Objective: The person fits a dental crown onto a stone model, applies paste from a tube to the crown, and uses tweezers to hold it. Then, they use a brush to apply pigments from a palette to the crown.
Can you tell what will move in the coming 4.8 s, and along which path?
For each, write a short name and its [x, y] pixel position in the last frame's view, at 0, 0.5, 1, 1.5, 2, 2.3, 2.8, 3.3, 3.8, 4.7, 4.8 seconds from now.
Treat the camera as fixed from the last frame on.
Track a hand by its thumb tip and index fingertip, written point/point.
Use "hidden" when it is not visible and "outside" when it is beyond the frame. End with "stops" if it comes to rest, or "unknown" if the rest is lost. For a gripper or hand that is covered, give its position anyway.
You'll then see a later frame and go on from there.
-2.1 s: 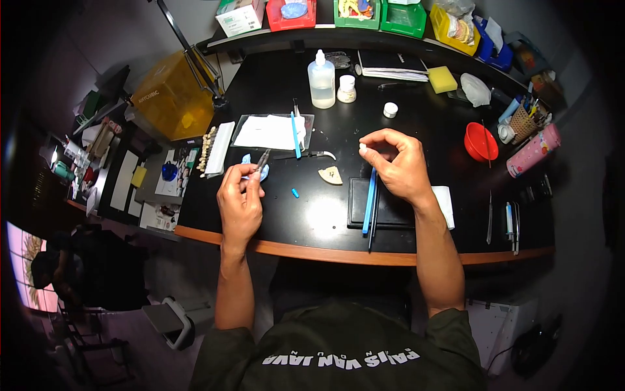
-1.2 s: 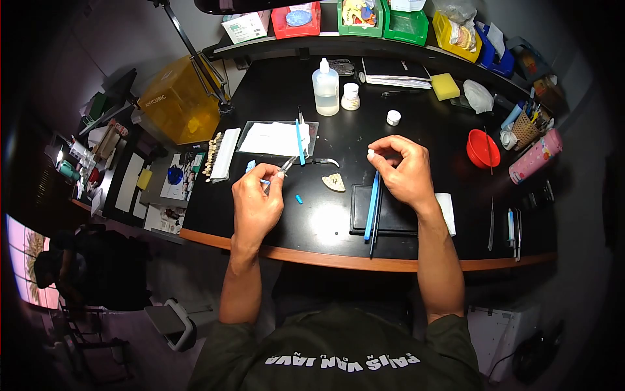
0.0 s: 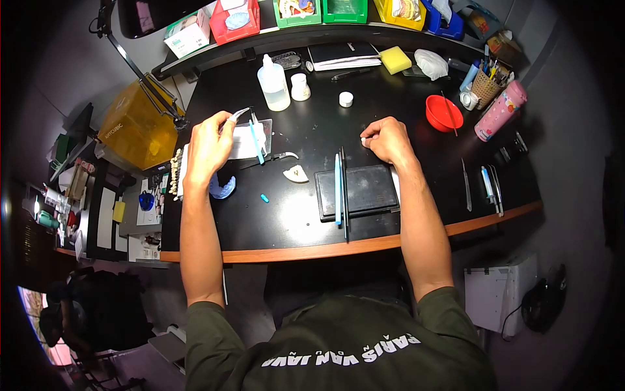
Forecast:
metal locking tweezers: [235, 116] [192, 138] [172, 145] hidden hidden hidden [188, 144] [180, 148] [189, 127] [422, 87] [422, 86]
white tissue sheet: [245, 141] [245, 141] [234, 146] [228, 139] [232, 144] [239, 142] [235, 144] [228, 144] [233, 142] stops
left hand: [232, 119]/[230, 120] [198, 137]/[197, 136] [180, 145]/[182, 143] [188, 150]/[191, 147] [201, 149]/[203, 146] [200, 147]/[204, 145] [201, 147]/[203, 145] [189, 153]/[193, 147] [198, 130]/[199, 130] [351, 125]/[350, 120] [350, 136]/[351, 130]
right hand: [365, 142]/[363, 137] [358, 128]/[350, 119] [215, 142]/[216, 135] [212, 135]/[213, 132] [214, 138]/[215, 136] [219, 131]/[218, 131] [219, 133]/[219, 128] [226, 135]/[222, 132] [256, 101]/[254, 93] [403, 91]/[399, 95] [403, 91]/[398, 96]

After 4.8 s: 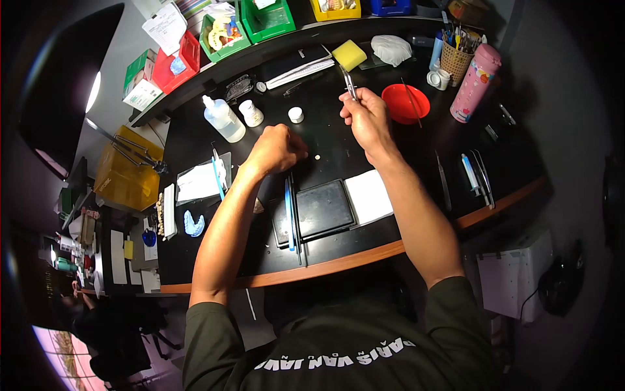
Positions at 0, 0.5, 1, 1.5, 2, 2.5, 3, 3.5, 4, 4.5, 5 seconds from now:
metal locking tweezers: [351, 87] [346, 92] [314, 117] [312, 120] [313, 121] [329, 135] [333, 139] [344, 144] stops
small white dental crown: [317, 156] [306, 148] [294, 138] [302, 134] [300, 138] [177, 154] [150, 177] [159, 173] [165, 169] [189, 174] [217, 180]
blue dental arch model: [193, 226] [193, 226] [193, 226] [193, 226] [193, 226] [193, 226] [193, 226] [195, 227] [203, 187] [234, 173] [237, 175]
left hand: [301, 156]/[301, 148] [310, 157]/[314, 154] [295, 139]/[292, 137] [301, 141]/[301, 133] [299, 144]/[298, 133] [180, 159]/[175, 152] [151, 177]/[148, 175] [160, 174]/[157, 172] [166, 172]/[164, 167] [243, 197]/[237, 191] [251, 197]/[245, 188]
right hand: [342, 95]/[338, 101] [339, 100]/[337, 107] [307, 129]/[311, 134] [301, 135]/[305, 136] [300, 136]/[306, 136] [336, 138]/[335, 135] [344, 142]/[347, 135] [204, 229]/[194, 213] [214, 199]/[212, 188] [253, 191]/[243, 182] [256, 193]/[247, 184]

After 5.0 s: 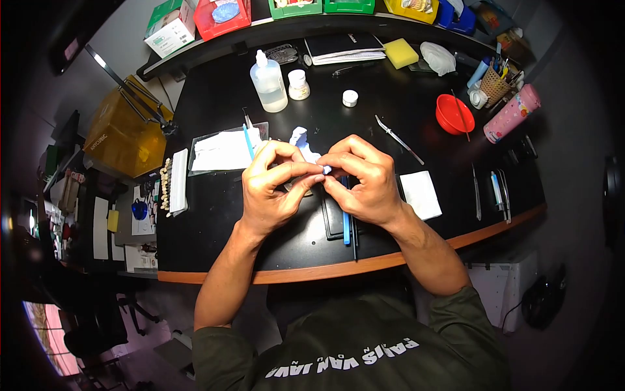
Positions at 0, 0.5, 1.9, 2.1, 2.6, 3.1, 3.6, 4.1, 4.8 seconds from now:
small white dental crown: [278, 150] [319, 165] [318, 167] hidden hidden hidden [317, 173] [314, 174] [311, 174]
blue dental arch model: [306, 150] [304, 147] [300, 150] [303, 151] [305, 157] [306, 158] [303, 149] [304, 155] [289, 158]
left hand: [319, 178]/[318, 167] [317, 174]/[316, 159] [317, 173]/[314, 161] [317, 175]/[314, 163] [318, 181]/[311, 174] [316, 182]/[311, 177] [311, 176]/[317, 161] [306, 183]/[315, 163] [306, 179]/[309, 164]
right hand: [327, 175]/[321, 163] [325, 171]/[321, 154] [329, 168]/[322, 157] [331, 171]/[324, 160] [331, 177]/[328, 167] [332, 180]/[329, 168] [319, 177]/[321, 162] [317, 181]/[319, 166] [315, 182]/[315, 167]

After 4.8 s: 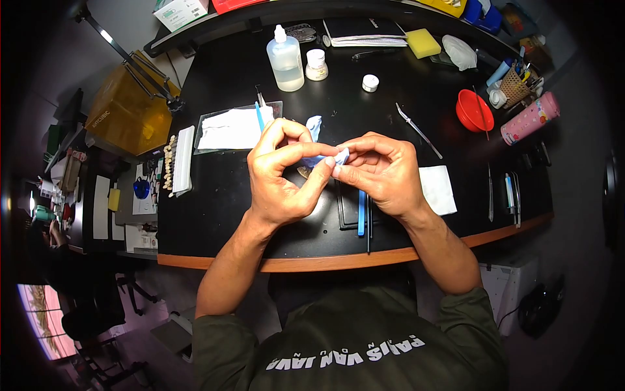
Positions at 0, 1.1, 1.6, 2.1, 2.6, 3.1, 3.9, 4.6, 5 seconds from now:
metal locking tweezers: [418, 131] [418, 131] [418, 131] [412, 121] [416, 113] [365, 126] [360, 146] [351, 148] [353, 145]
small white dental crown: [331, 159] [328, 155] [325, 150] [327, 150] [310, 145] [319, 147] [328, 149] stops
blue dental arch model: [319, 140] [355, 114] [376, 115] [382, 116] stops
left hand: [326, 163]/[330, 148] [328, 161]/[323, 150] [325, 154]/[322, 145] [323, 158]/[321, 144] [298, 148]/[305, 137] [315, 150]/[318, 139] [322, 150]/[325, 141] [321, 147]/[324, 137] [320, 146]/[325, 134]
right hand: [335, 168]/[336, 152] [368, 135]/[373, 121] [380, 130]/[388, 123] [416, 128]/[419, 119] [423, 120]/[425, 119] [366, 137]/[365, 137] [347, 149]/[370, 159] [343, 152]/[361, 159] [347, 148]/[362, 154]

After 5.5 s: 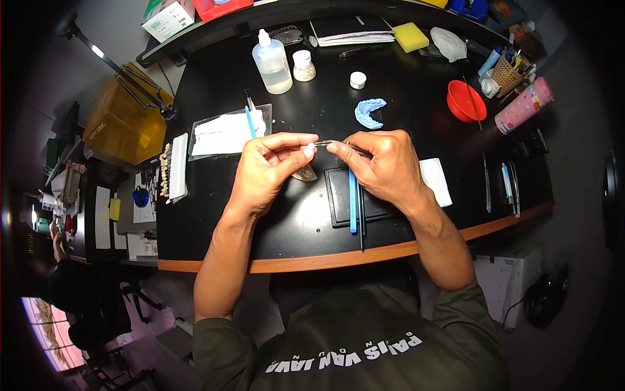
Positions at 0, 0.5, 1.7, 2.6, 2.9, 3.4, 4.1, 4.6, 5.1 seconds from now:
small white dental crown: [312, 147] [312, 148] [310, 152] [312, 153] [312, 153] [310, 151] [311, 151] [309, 150] [319, 131]
right hand: [330, 149]/[349, 151] [329, 154]/[348, 150] [333, 154]/[344, 146] [329, 159]/[346, 150] [334, 155]/[346, 149] [344, 154]/[346, 143] [345, 155]/[348, 148] [345, 154]/[347, 144] [353, 145]/[351, 139]

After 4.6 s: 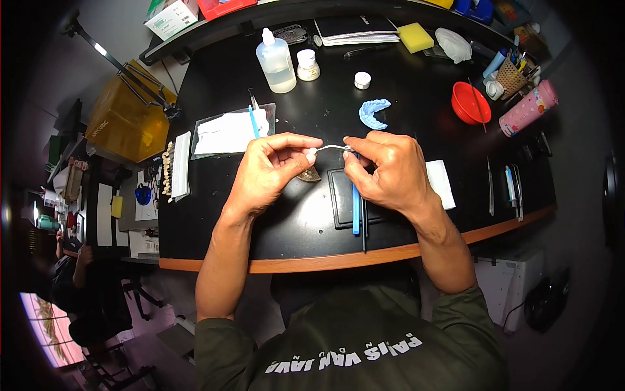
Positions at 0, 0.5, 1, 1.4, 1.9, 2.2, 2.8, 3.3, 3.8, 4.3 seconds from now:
metal locking tweezers: [347, 149] [347, 138] [350, 137] [354, 138] [354, 139] [350, 137] [350, 130] [342, 115] [397, 171] [394, 173]
small white dental crown: [312, 151] [323, 131] [336, 119] [340, 116] [339, 118] [334, 123] [326, 115] [321, 97] [374, 156] [378, 152]
left hand: [315, 159]/[320, 144] [308, 154]/[309, 133] [303, 149]/[306, 132] [303, 149]/[306, 132] unknown
right hand: [349, 155]/[351, 145] [357, 146]/[354, 140] [360, 141]/[349, 159] [364, 141]/[347, 154] [364, 142]/[345, 154] [361, 144]/[350, 148] [359, 142]/[355, 132] [356, 130]/[355, 106] [411, 181]/[413, 177] [405, 186]/[409, 182]

